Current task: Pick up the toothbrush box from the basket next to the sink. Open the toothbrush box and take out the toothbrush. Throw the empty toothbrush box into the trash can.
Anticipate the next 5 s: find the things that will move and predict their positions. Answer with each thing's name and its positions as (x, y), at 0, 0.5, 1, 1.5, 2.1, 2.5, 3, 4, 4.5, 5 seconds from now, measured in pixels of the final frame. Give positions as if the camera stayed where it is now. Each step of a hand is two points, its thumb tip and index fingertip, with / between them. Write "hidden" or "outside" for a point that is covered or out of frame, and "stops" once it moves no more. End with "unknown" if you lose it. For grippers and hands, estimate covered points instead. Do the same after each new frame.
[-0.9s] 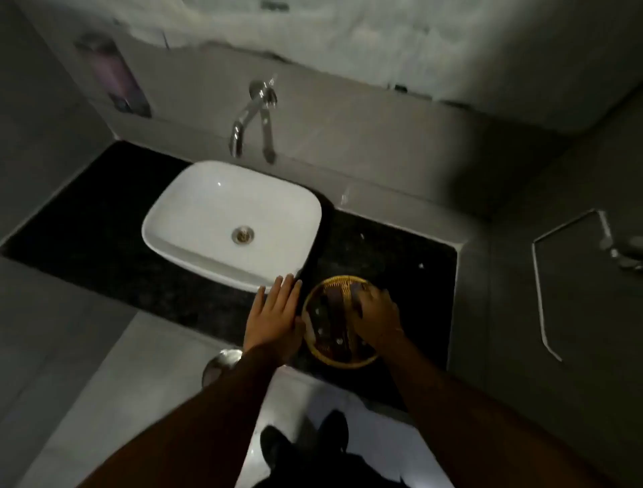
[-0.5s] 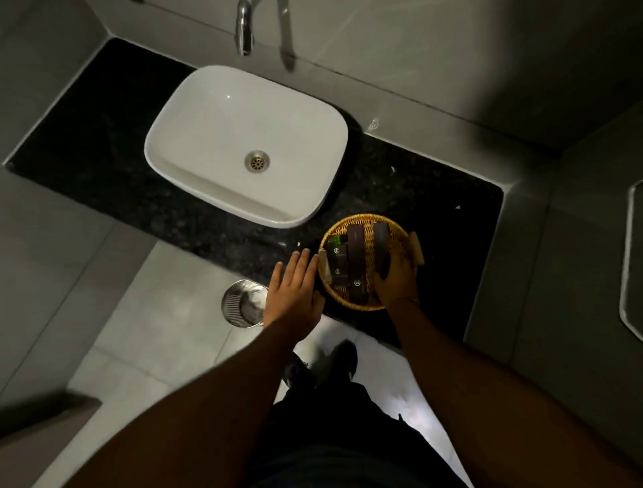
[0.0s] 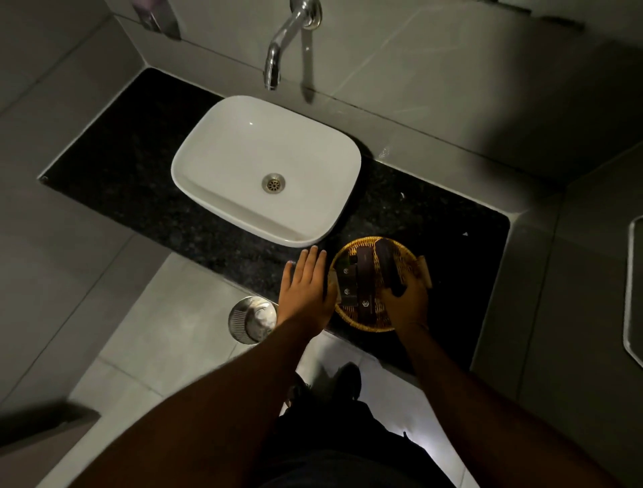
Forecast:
long dark toothbrush box: (389, 266) (352, 272) (339, 258) (341, 255) (342, 258) (337, 280) (340, 262) (198, 335) (256, 323) (256, 323)
white toothbrush: hidden hidden hidden hidden hidden hidden hidden (316, 279) (337, 339) (325, 320)
small blue and white toothpaste tube: hidden hidden hidden hidden hidden hidden (363, 285) (339, 282) (355, 342) (335, 326)
left hand: (333, 279)/(322, 250) (316, 245)/(326, 260) (292, 239)/(305, 242) (302, 229)/(312, 219) (332, 279)/(345, 256) (321, 293)/(325, 267) (328, 276)/(327, 253) (191, 343)/(184, 348) (226, 324)/(217, 330) (306, 315)/(313, 316)
right hand: (380, 287)/(395, 272) (359, 292)/(357, 271) (332, 274)/(335, 251) (334, 261)/(337, 249) (359, 240)/(340, 256) (347, 265)/(336, 274) (357, 265)/(350, 272) (338, 263)/(337, 274) (356, 320)/(354, 335) (334, 293)/(341, 313)

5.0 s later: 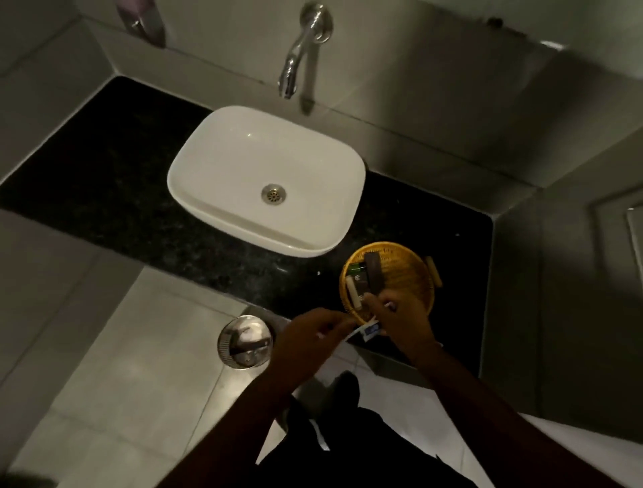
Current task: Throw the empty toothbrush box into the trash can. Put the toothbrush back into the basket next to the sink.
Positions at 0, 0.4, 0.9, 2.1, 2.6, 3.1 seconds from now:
white toothbrush: (365, 326) (397, 298) (396, 288) (398, 293) stops
small blue and white toothpaste tube: (372, 331) (410, 294) (423, 296) hidden hidden hidden
left hand: (352, 321)/(354, 323) (386, 311)/(384, 305) (396, 289)/(396, 291) (395, 292)/(394, 299) (396, 292)/(394, 303) (397, 289)/(394, 296)
right hand: (365, 298)/(377, 317) (405, 264)/(412, 279) (433, 300)/(431, 293) (418, 275)/(414, 276) (412, 271)/(410, 272) (409, 273)/(407, 275)

